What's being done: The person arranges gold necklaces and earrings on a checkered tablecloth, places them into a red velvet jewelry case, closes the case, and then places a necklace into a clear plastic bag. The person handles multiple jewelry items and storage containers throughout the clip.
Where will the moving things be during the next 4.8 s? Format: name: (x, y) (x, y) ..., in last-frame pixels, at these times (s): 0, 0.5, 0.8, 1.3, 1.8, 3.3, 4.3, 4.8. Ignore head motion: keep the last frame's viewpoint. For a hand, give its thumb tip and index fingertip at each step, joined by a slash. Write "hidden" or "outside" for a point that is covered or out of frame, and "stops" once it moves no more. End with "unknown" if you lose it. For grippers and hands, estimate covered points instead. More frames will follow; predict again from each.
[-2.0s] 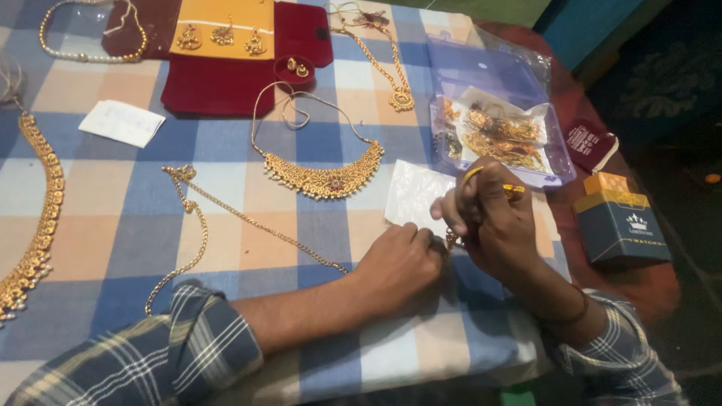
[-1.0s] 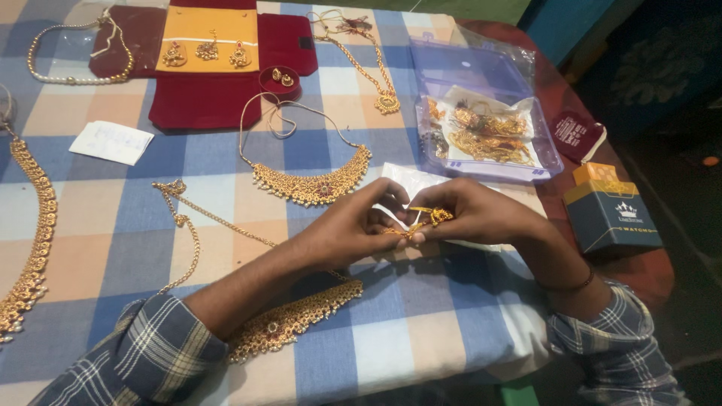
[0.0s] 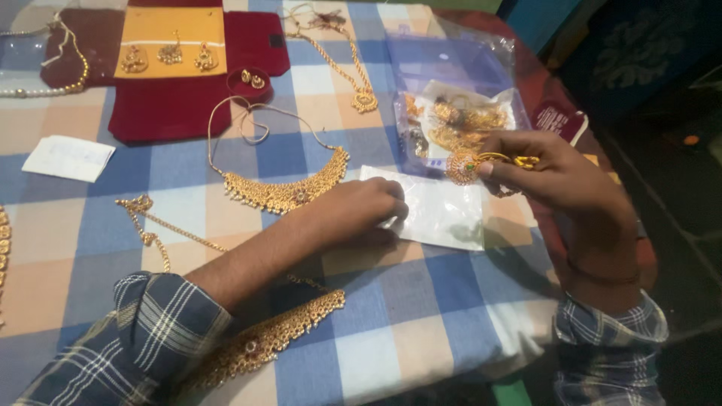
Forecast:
gold pendant necklace with yellow cord: (478, 166) (437, 233) (424, 219) (406, 243) (377, 256) (408, 264) (392, 258) (386, 219)
clear plastic pouch with white backing: (428, 211) (400, 223) (393, 217) (379, 235) (367, 257) (391, 262) (376, 253) (365, 225)
left hand: (386, 241)/(385, 227) (376, 251)/(383, 213) (370, 231)/(374, 205) (369, 234)/(368, 206) (361, 246)/(365, 222) (361, 250)/(362, 237) (357, 243)/(357, 241) (342, 209)/(342, 210)
right hand: (482, 175)/(482, 182) (444, 239)/(435, 238) (430, 226)/(422, 214) (437, 246)/(405, 231) (396, 253)/(366, 249) (468, 264)/(461, 260) (417, 272)/(421, 259) (426, 228)/(409, 207)

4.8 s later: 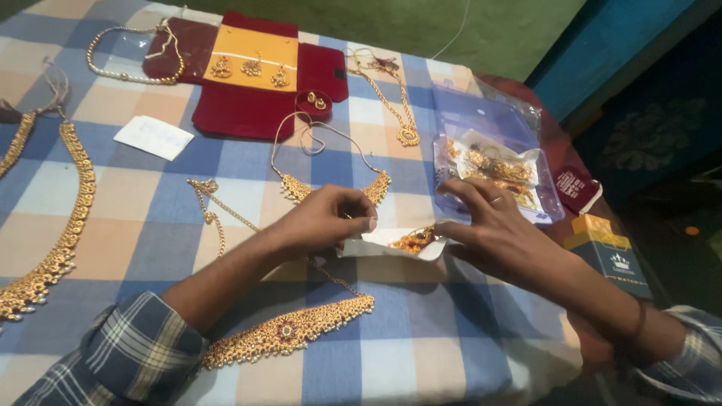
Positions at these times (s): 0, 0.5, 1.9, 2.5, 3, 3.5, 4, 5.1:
gold pendant necklace with yellow cord: (413, 240) (411, 240) (416, 250) (416, 252) (428, 243) (422, 239) (411, 236) hidden
clear plastic pouch with white backing: (396, 242) (405, 241) (397, 251) (399, 252) (400, 246) (396, 247) (380, 245) (556, 161)
left hand: (374, 225)/(372, 226) (379, 229)/(381, 225) (381, 277)/(392, 257) (373, 284)/(388, 254) (378, 273)/(381, 256) (372, 273)/(373, 254) (382, 272)/(387, 244) (491, 150)/(490, 149)
right hand: (450, 254)/(437, 232) (453, 247)/(447, 229) (415, 303)/(429, 268) (408, 308)/(417, 269) (433, 287)/(453, 260) (428, 291)/(442, 249) (423, 291)/(432, 255) (603, 149)/(601, 137)

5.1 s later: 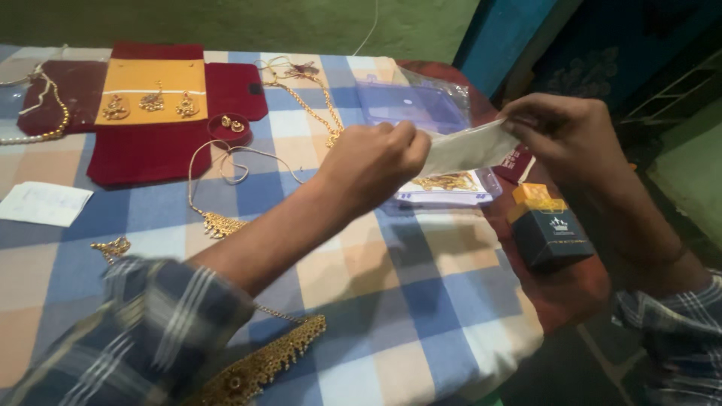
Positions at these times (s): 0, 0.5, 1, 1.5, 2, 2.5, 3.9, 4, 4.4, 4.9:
gold pendant necklace with yellow cord: hidden hidden (458, 160) (449, 185) (444, 196) (431, 193) (443, 182) stops
clear plastic pouch with white backing: (465, 150) (467, 149) (460, 142) (442, 168) (439, 179) (436, 178) (438, 170) stops
folded white paper receipt: (45, 204) (45, 204) (45, 204) (45, 204) (45, 204) (45, 204) (45, 204) (45, 204) (45, 204) (51, 182)
left hand: (403, 151)/(401, 152) (422, 106)/(420, 91) (444, 138)/(452, 110) (416, 160)/(405, 154) (402, 189)/(398, 143) (406, 194)/(405, 190) (196, 216)/(191, 211) (202, 213)/(198, 207) (141, 173)/(130, 167) (86, 180)/(26, 139)
right hand: (507, 129)/(503, 117) (522, 135)/(507, 127) (479, 115)/(476, 75) (467, 157)/(462, 143) (468, 177)/(462, 140) (463, 199)/(456, 184) (311, 260)/(298, 229) (289, 249)/(277, 218) (284, 240)/(276, 211) (276, 241)/(280, 219)

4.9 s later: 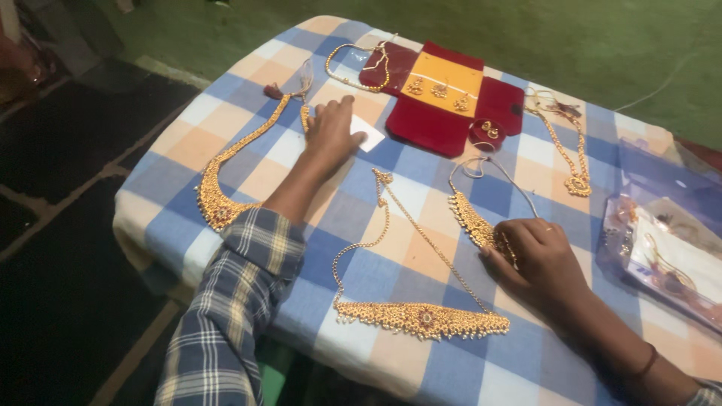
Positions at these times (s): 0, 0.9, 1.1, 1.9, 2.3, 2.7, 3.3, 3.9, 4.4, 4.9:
folded white paper receipt: (363, 133) (497, 234) (502, 227) (492, 226) (500, 251) (491, 220) (505, 246) hidden hidden hidden
gold crescent choker with string ties: (485, 235) (485, 235) (485, 235) (485, 235) (485, 235) (485, 235) (485, 235) (485, 235) (498, 232) (536, 232)
left hand: (364, 138)/(350, 98) (473, 208)/(474, 196) (475, 214)/(474, 179) (477, 231)/(470, 194) (487, 259)/(477, 236) (462, 176)/(463, 183) (461, 232)/(468, 227) (369, 127)/(350, 92) (384, 165)/(373, 139) (382, 156)/(372, 135)
right hand: (484, 252)/(497, 236) (505, 247)/(495, 249) (503, 243)/(503, 254) (510, 239)/(531, 232) (496, 267)/(494, 227) (511, 238)/(507, 228) (516, 239)/(514, 220) (509, 231)/(509, 219) (490, 246)/(502, 227) (515, 236)/(546, 243)

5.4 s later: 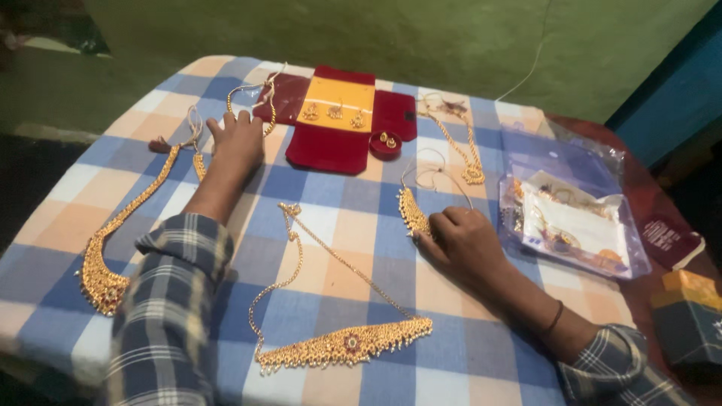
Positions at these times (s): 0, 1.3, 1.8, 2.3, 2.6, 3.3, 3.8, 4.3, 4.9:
pearl and gold bead necklace: (252, 107) (459, 241) (465, 267) (583, 162) (579, 186) (545, 153) (568, 180) (574, 177) (552, 167)
gold crescent choker with string ties: (419, 226) (451, 251) stops
left hand: (254, 139)/(256, 125) (385, 264)/(386, 245) (407, 296)/(413, 283) (410, 307)/(418, 292) (408, 307)/(415, 296) (409, 310)/(414, 299) stops
right hand: (416, 238)/(439, 238) (512, 214)/(496, 202) (461, 248)/(454, 224) (595, 132)/(587, 122) (614, 173)/(614, 169) (593, 120)/(580, 110) (627, 179)/(628, 168) (640, 167)/(634, 158) (574, 142)/(572, 135)

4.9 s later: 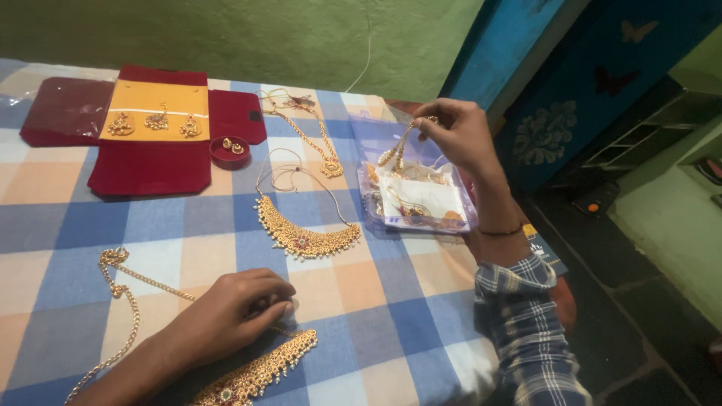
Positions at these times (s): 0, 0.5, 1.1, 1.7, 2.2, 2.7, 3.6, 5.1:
pearl and gold bead necklace: (402, 147) (396, 173) (421, 169) (414, 167) (411, 169) (412, 170) (419, 175) (419, 175)
left hand: (288, 308)/(294, 297) (288, 308)/(295, 297) (285, 308)/(293, 296) (285, 309)/(293, 298) (285, 310)/(295, 298) (285, 309)/(293, 297) (285, 304)/(291, 294) (169, 223)/(166, 209)
right hand: (416, 122)/(414, 117) (406, 163)/(401, 159) (459, 149)/(461, 140) (416, 155)/(415, 146) (437, 170)/(430, 162) (434, 180)/(431, 163) (447, 179)/(442, 170) (309, 207)/(304, 198)

